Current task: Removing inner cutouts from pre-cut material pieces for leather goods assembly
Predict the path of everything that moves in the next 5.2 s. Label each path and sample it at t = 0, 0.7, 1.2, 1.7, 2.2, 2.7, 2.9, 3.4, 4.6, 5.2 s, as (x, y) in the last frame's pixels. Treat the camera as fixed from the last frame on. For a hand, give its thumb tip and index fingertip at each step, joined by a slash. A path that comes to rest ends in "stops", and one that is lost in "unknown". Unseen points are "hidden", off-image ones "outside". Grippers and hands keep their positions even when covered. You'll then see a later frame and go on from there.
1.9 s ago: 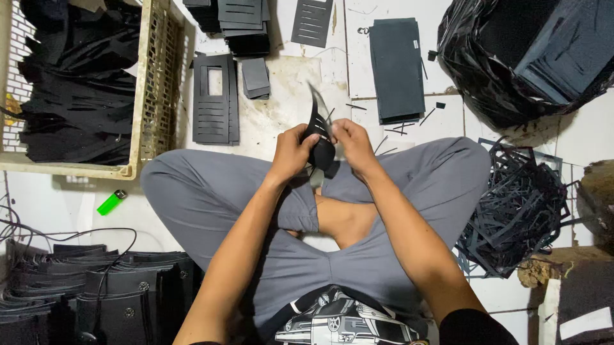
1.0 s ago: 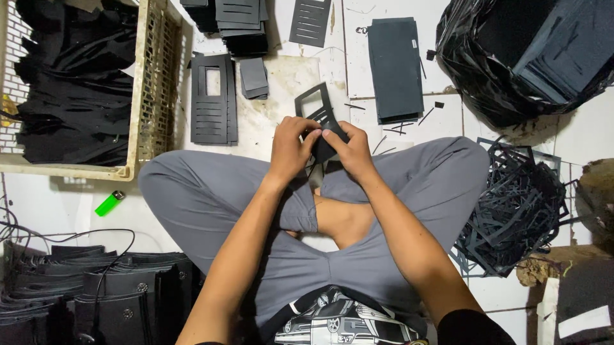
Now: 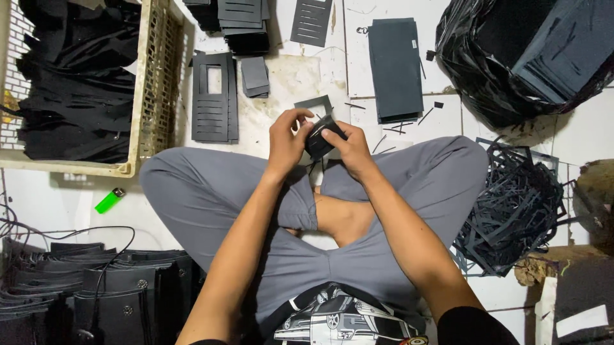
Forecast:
black slotted wallet panel with window: (321, 126) (326, 116) (329, 114) (325, 120) (325, 123) (325, 117) (326, 117) (327, 113) (320, 120) (314, 123)
left hand: (312, 124)/(313, 115) (317, 132)/(317, 135) (317, 130)/(319, 124) (317, 128)/(315, 129) (315, 126)/(317, 132) (325, 130)/(321, 124) (315, 124)/(316, 126) (317, 123)/(315, 120) (314, 130)/(316, 133) (308, 131)/(313, 137)
right hand: (323, 130)/(323, 134) (346, 116)/(338, 114) (333, 125)/(337, 111) (322, 130)/(325, 131) (323, 132)/(322, 133) (328, 124)/(324, 134) (340, 119)/(340, 132) (328, 126)/(328, 128) (315, 141)/(317, 138) (314, 143)/(315, 144)

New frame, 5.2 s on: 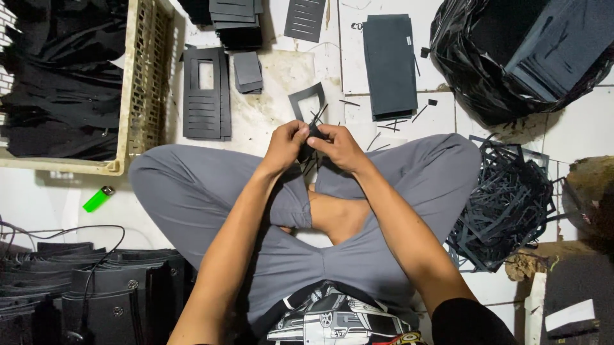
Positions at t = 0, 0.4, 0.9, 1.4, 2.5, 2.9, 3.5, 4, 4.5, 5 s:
black slotted wallet panel with window: (311, 123) (310, 118) (316, 109) (318, 114) (206, 94) stops
black slotted wallet panel with window: (390, 65) (390, 65) (390, 65) (390, 65) (390, 65) (390, 65) (390, 65) (400, 61) (327, 104) (331, 127)
small dark rectangular cutout: hidden hidden hidden hidden hidden hidden hidden hidden (308, 94) (334, 115)
left hand: (304, 130)/(309, 136) (305, 128)/(310, 134) (313, 123)/(310, 125) (300, 109)/(306, 117) (179, 104)/(176, 93) (233, 110)/(234, 98) (339, 113)/(346, 109) (332, 109)/(339, 106) (316, 98)/(322, 109) (332, 140)/(329, 141)
right hand: (311, 143)/(312, 143) (310, 145)/(308, 143) (330, 120)/(324, 121) (324, 144)/(326, 148) (244, 106)/(244, 93) (325, 127)/(321, 120) (378, 108)/(400, 87) (413, 81)/(410, 82) (362, 121)/(357, 123) (332, 127)/(343, 118)

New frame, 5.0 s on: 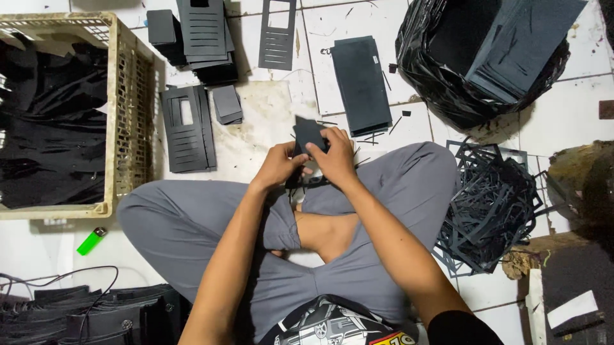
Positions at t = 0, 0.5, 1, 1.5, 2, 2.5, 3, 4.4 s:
black slotted wallet panel with window: (309, 146) (294, 125) (309, 127) (313, 153) (301, 161) (302, 169) (308, 178) (331, 145)
small dark rectangular cutout: (309, 134) (279, 122) (224, 103) stops
thin black rectangular border offcut: hidden hidden hidden hidden (301, 130) (310, 132) (302, 149) (308, 163)
left hand: (309, 158)/(306, 159) (300, 144)/(299, 143) (299, 137)/(302, 137) (305, 141)/(305, 141) (304, 143)/(296, 153) (309, 155)/(297, 162) (316, 166)/(304, 168) (324, 163)/(319, 170)
right hand: (309, 145)/(317, 137) (280, 131)/(277, 118) (237, 128)/(246, 119) (336, 129)/(337, 124) (316, 133)/(310, 135) (320, 129)/(316, 132) (307, 143)/(306, 144) (354, 103)/(351, 101)

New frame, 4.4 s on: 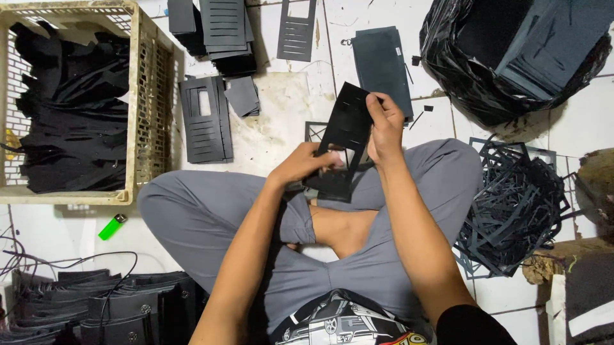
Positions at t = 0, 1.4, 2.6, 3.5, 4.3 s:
black slotted wallet panel with window: (345, 140) (288, 120) (295, 125) (330, 143) (331, 99)
thin black rectangular border offcut: (321, 158) (316, 140) (323, 148) (307, 150) (312, 156)
left hand: (338, 158)/(332, 165) (314, 134)/(309, 128) (297, 123)/(307, 124) (317, 171)/(322, 170) (283, 117)/(297, 123)
right hand: (370, 97)/(368, 94) (317, 142)/(312, 146) (291, 160)/(306, 175) (349, 113)/(346, 111) (353, 115)/(359, 102)

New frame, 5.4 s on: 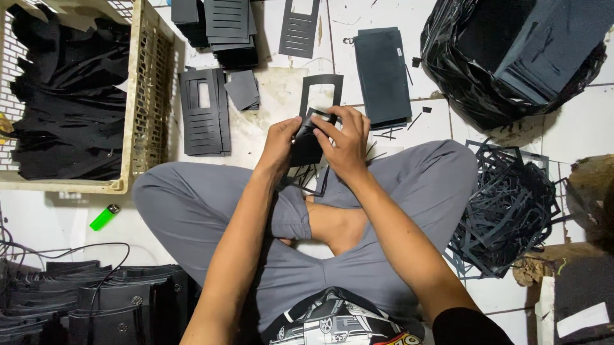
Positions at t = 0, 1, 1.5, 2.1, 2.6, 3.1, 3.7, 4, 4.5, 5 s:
left hand: (300, 118)/(308, 124) (315, 122)/(312, 127) (315, 122)/(310, 128) (308, 119)/(310, 129) (306, 117)/(307, 123) (310, 118)/(306, 128) (314, 122)/(311, 132) (315, 125)/(312, 135) (309, 127)/(308, 134) (313, 131)/(309, 137)
right hand: (313, 129)/(310, 119) (312, 136)/(316, 136) (310, 136)/(315, 139) (309, 139)/(311, 139) (315, 134)/(314, 128) (319, 135)/(316, 128) (311, 138)/(315, 140) (313, 141)/(317, 145) (315, 139)/(316, 140) (313, 141)/(318, 138)

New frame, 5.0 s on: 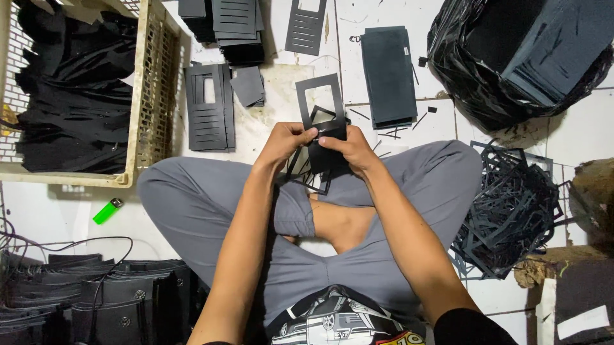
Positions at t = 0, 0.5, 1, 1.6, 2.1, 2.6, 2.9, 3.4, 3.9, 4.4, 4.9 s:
left hand: (317, 131)/(313, 138) (314, 123)/(316, 134) (317, 120)/(317, 131) (310, 114)/(314, 121) (318, 124)/(317, 119) (309, 118)/(309, 117) (316, 121)/(316, 123) (314, 119)/(320, 124) (320, 122)/(316, 128) (309, 121)/(312, 131) (318, 126)/(313, 132)
right hand: (317, 142)/(322, 138) (316, 142)/(321, 138) (315, 139)/(317, 136) (326, 127)/(325, 126) (328, 124)/(327, 129) (330, 138)/(320, 119) (325, 129)/(325, 129) (319, 135)/(321, 134) (320, 133)/(320, 135) (316, 141)/(317, 140) (316, 141)/(317, 140)

